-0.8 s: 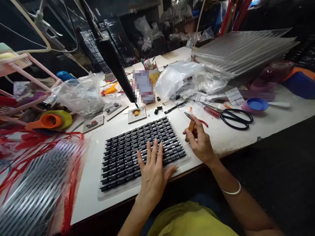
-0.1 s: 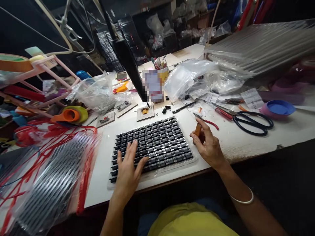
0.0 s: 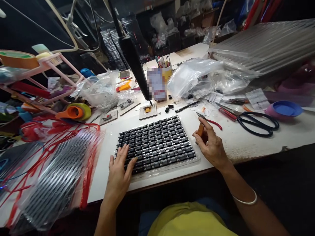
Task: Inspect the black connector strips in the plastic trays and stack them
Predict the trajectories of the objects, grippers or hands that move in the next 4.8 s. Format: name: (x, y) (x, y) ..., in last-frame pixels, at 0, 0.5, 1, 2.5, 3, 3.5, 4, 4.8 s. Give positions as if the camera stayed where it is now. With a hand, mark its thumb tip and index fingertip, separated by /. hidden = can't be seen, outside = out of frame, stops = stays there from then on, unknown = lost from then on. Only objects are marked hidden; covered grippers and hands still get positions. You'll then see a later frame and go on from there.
small knife with wooden handle: (201, 128) (199, 129) (204, 128) (199, 126) (150, 116) (132, 117) (134, 120) (136, 119)
left hand: (136, 158)/(130, 144) (123, 163)/(116, 151) (113, 165)/(110, 155) (24, 222)/outside (125, 140)/(128, 135) (135, 143)/(132, 132) stops
right hand: (195, 135)/(199, 118) (194, 136)/(196, 121) (197, 133)/(202, 118) (197, 134)/(200, 122) (145, 123)/(146, 112) (129, 117)/(128, 108) (131, 120)/(136, 115) (132, 120)/(136, 115)

